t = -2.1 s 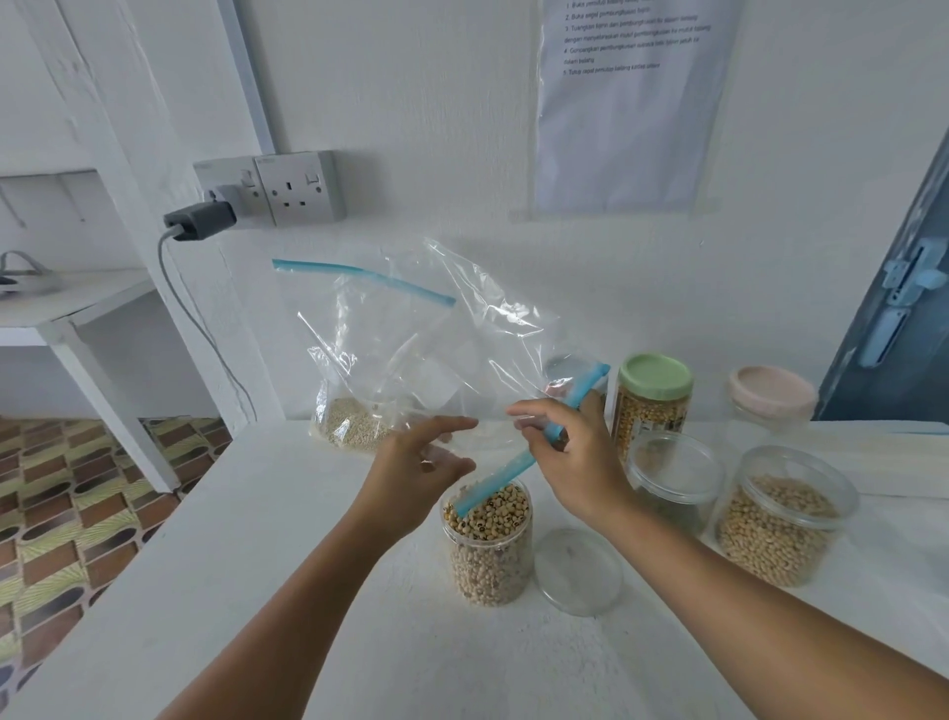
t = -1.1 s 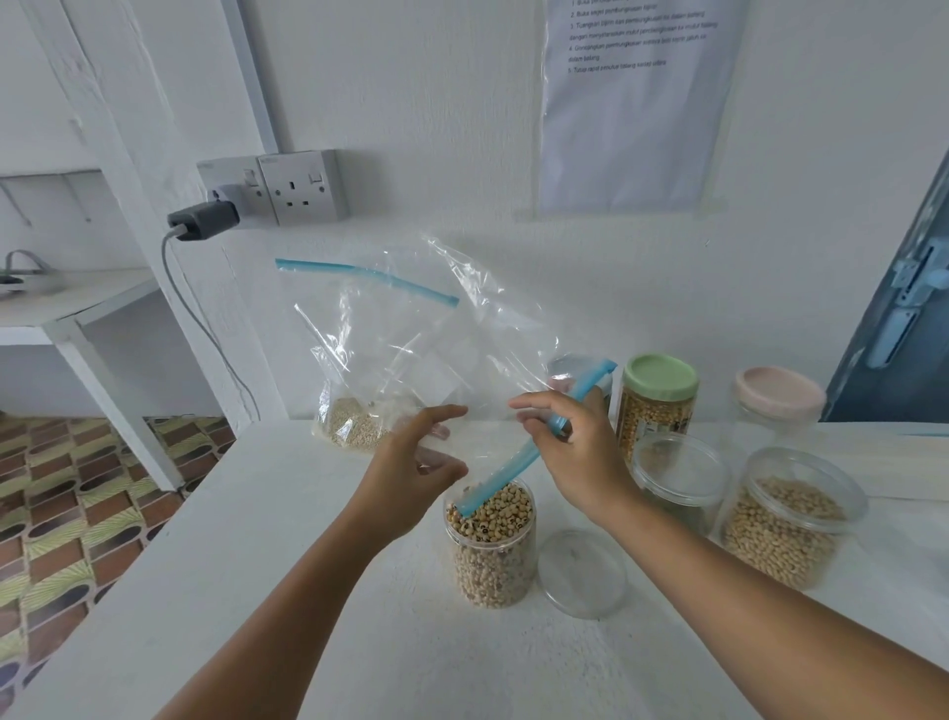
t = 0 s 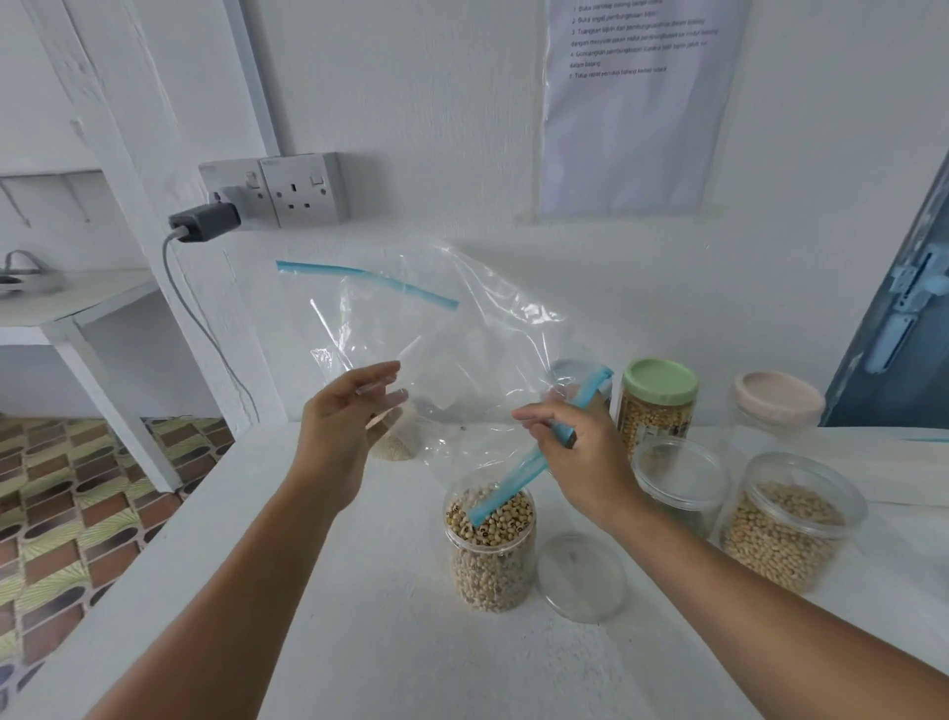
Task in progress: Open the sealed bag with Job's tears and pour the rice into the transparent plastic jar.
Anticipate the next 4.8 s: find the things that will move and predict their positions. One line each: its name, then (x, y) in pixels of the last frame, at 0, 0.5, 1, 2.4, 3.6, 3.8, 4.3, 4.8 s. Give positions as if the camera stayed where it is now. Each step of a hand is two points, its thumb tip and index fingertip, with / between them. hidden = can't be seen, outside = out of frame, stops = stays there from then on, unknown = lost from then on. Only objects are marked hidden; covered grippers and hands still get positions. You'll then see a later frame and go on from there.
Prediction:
clear zip bag with blue zipper: (472, 371) (466, 339) (459, 333) (483, 375) (473, 374) (473, 375) (471, 378) (453, 380)
left hand: (385, 399)/(398, 371) (382, 371)/(380, 346) (388, 346)/(384, 321) (430, 391)/(433, 366) (439, 392)/(406, 337) (438, 394)/(406, 340) (404, 364)/(390, 331) (354, 380)/(346, 365)
right hand: (534, 423)/(516, 412) (541, 414)/(525, 405) (536, 414)/(531, 399) (545, 424)/(536, 419) (512, 443)/(519, 404) (520, 438)/(513, 406) (522, 445)/(513, 420) (521, 424)/(513, 404)

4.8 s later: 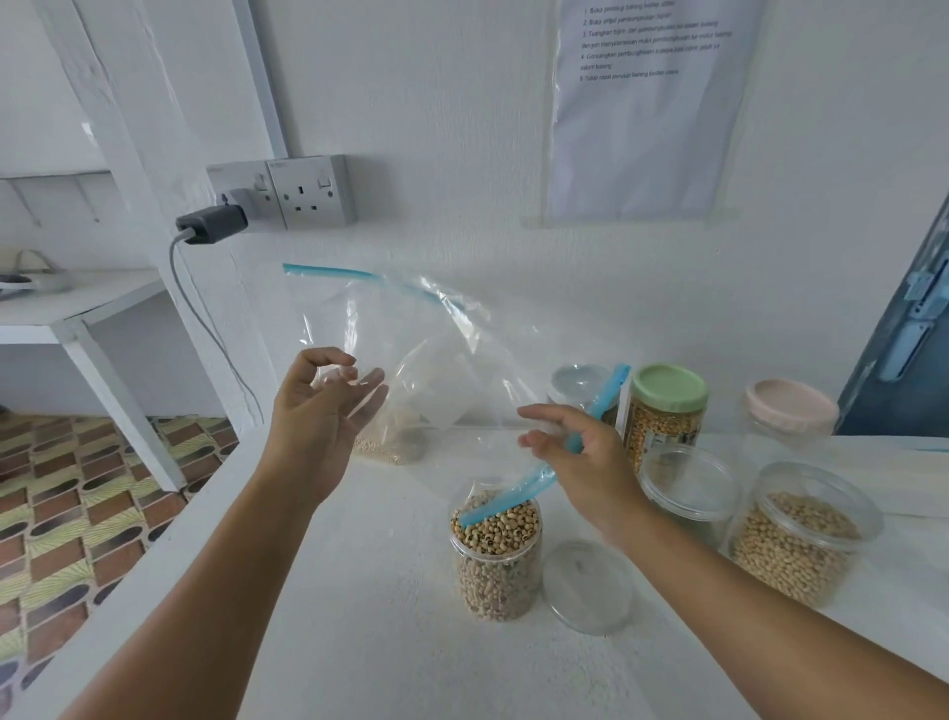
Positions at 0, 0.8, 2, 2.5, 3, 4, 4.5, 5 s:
clear zip bag with blue zipper: (460, 386) (435, 416) (453, 358) (450, 371) (457, 358) (465, 371) (466, 358) (464, 348)
left hand: (360, 384)/(352, 369) (396, 357)/(386, 377) (336, 207)/(318, 203) (364, 236)/(354, 244) (346, 208)/(330, 208) (339, 392)/(315, 350) (317, 338)/(290, 315) (325, 339)/(286, 316)
right hand: (529, 431)/(521, 410) (548, 449)/(533, 450) (562, 422)/(544, 409) (562, 425)/(541, 417) (561, 413)/(545, 400) (560, 418)/(549, 402) (564, 420)/(554, 403) (552, 415)/(545, 397)

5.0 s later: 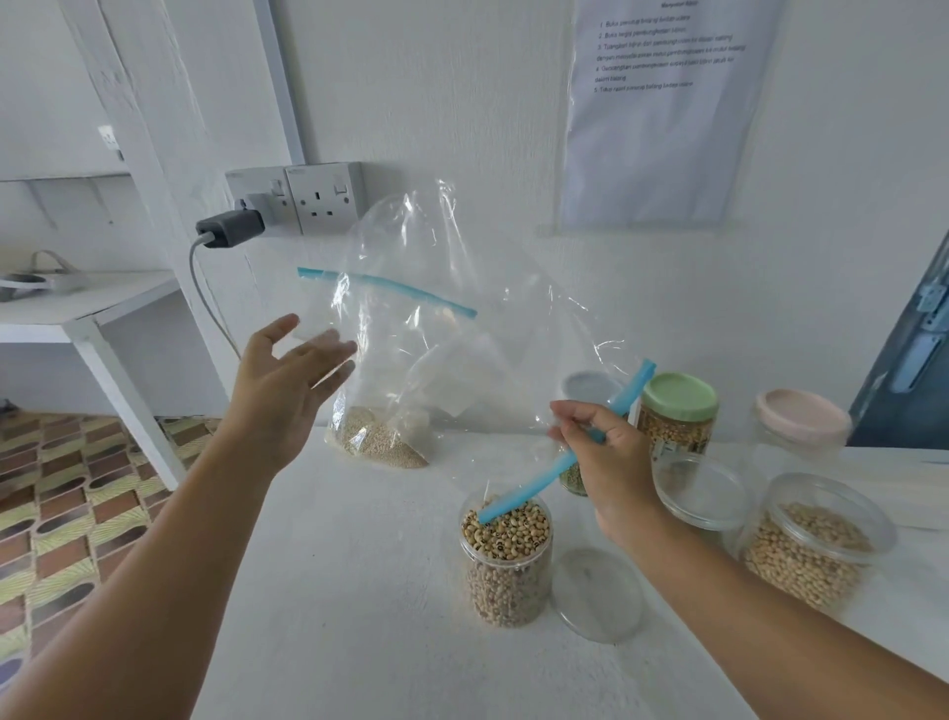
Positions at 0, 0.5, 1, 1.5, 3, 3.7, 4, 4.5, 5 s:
clear zip bag with blue zipper: (477, 353) (470, 385) (473, 390) (475, 398) (475, 401) (474, 402) (466, 398) (448, 384) (483, 477)
left hand: (341, 343)/(302, 320) (367, 372)/(332, 379) (466, 424)/(428, 412) (486, 453)/(436, 398) (488, 476)/(456, 411) (481, 467)/(447, 416) (463, 471)/(431, 417) (420, 433)/(272, 399) (494, 362)/(501, 338)
right hand: (563, 422)/(557, 404) (540, 435)/(533, 422) (534, 435)/(527, 422) (521, 480)/(523, 433) (514, 478)/(525, 431) (528, 454)/(528, 424) (556, 433)/(543, 416) (557, 413)/(546, 386) (573, 408)/(549, 400)

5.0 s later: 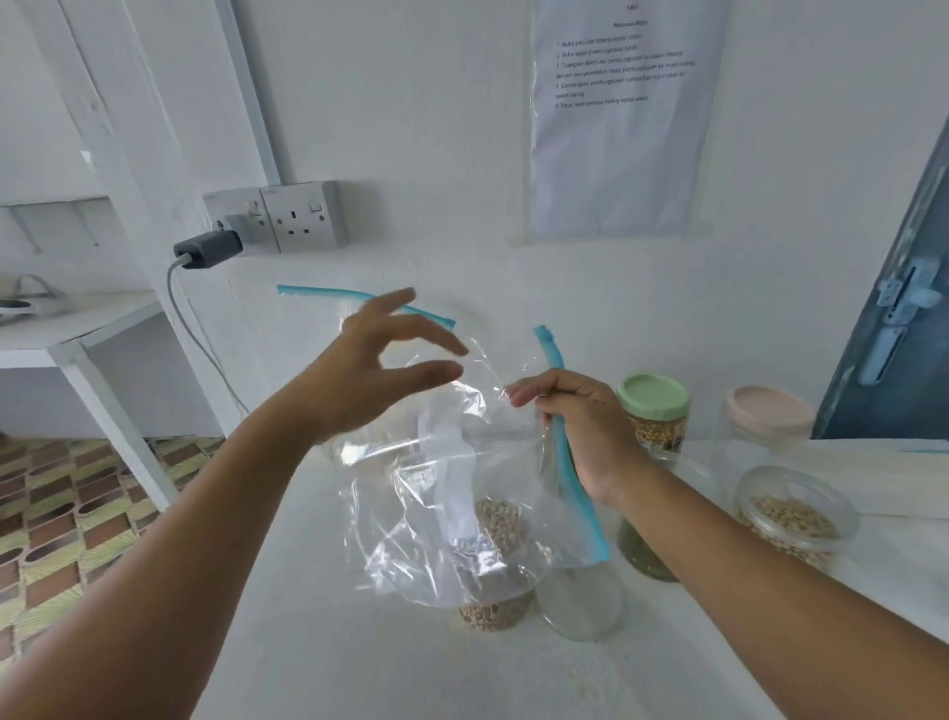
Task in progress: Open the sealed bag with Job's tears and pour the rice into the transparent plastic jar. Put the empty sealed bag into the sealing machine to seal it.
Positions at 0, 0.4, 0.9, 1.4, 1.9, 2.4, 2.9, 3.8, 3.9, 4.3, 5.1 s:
clear zip bag with blue zipper: (457, 482) (450, 493) (401, 418) (431, 444) (538, 494) (878, 556) outside outside outside outside outside
long white sealing machine box: (894, 482) (894, 482) (894, 482) (894, 482) (894, 482) hidden hidden outside outside (941, 467) outside
left hand: (459, 371)/(466, 346) (469, 371)/(486, 374) (390, 296)/(401, 280) (337, 320)/(369, 308) (417, 368)/(442, 343) (732, 391)/(738, 368) outside outside (943, 490)/(947, 450) (910, 466)/(925, 440) (912, 451)/(930, 422)
right hand: (544, 411)/(517, 405) (543, 409)/(521, 421) (541, 396)/(548, 360) (532, 375)/(517, 351) (620, 390)/(599, 363) outside outside outside outside outside outside

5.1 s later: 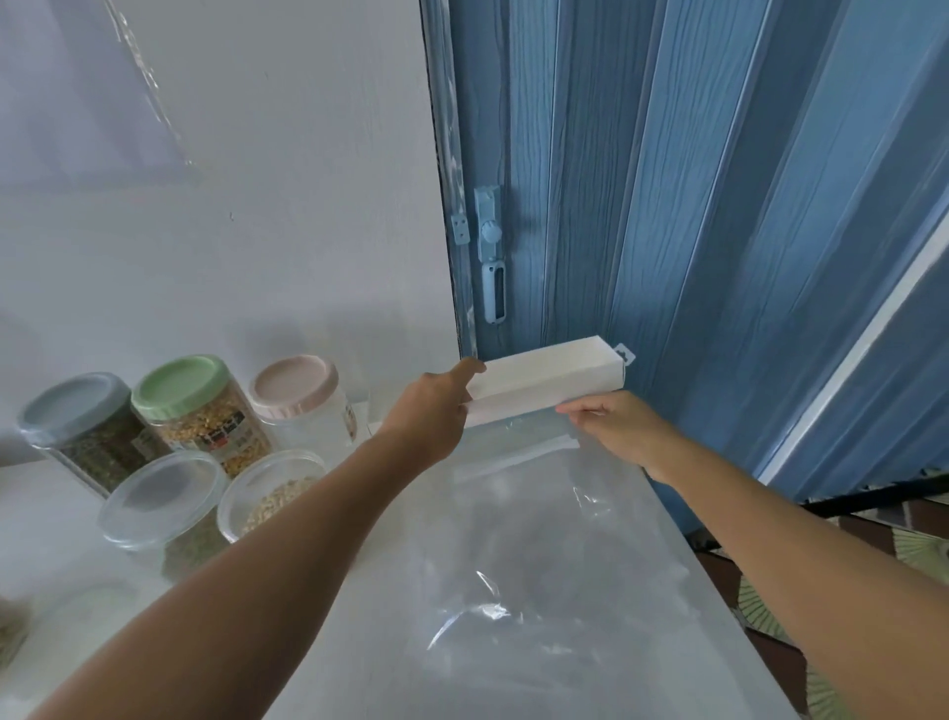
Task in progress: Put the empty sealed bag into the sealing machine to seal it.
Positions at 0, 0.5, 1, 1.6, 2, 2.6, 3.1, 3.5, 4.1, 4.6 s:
long white sealing machine box: (504, 386) (493, 421) stops
left hand: (457, 400)/(480, 366) (491, 472)/(509, 444) (497, 495)/(508, 468) (495, 497)/(507, 466) (495, 499)/(508, 469) (500, 504)/(507, 473) (500, 499)/(507, 472) (509, 651)/(479, 523) (513, 657)/(479, 527) (521, 678)/(484, 529)
right hand: (572, 415)/(554, 414) (489, 524)/(485, 488) (502, 567)/(498, 503) (459, 680)/(430, 606) (455, 694)/(430, 605) (487, 628)/(503, 531) (486, 622)/(501, 529) (553, 527)/(549, 477) (524, 578)/(526, 484) (526, 620)/(536, 521)

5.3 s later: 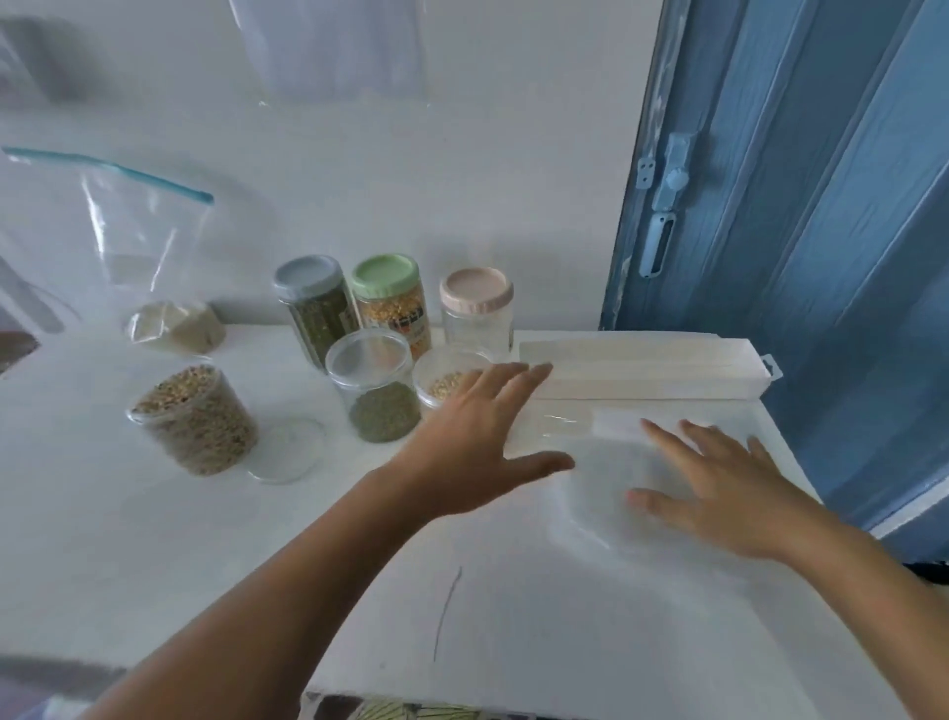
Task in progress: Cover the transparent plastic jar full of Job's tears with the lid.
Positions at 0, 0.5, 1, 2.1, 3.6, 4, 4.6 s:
clear round jar lid: (286, 450) (286, 450) (272, 449) (192, 360) (161, 389) stops
left hand: (576, 455)/(550, 355) (182, 400)/(137, 311) (184, 423)/(165, 358) (172, 428)/(174, 359) (163, 442)/(173, 362) stops
right hand: (628, 491)/(644, 416) (220, 433)/(260, 333) (225, 489)/(273, 400) (129, 395)/(195, 278) (118, 422)/(150, 352) (99, 416)/(163, 362) (93, 412)/(188, 359)

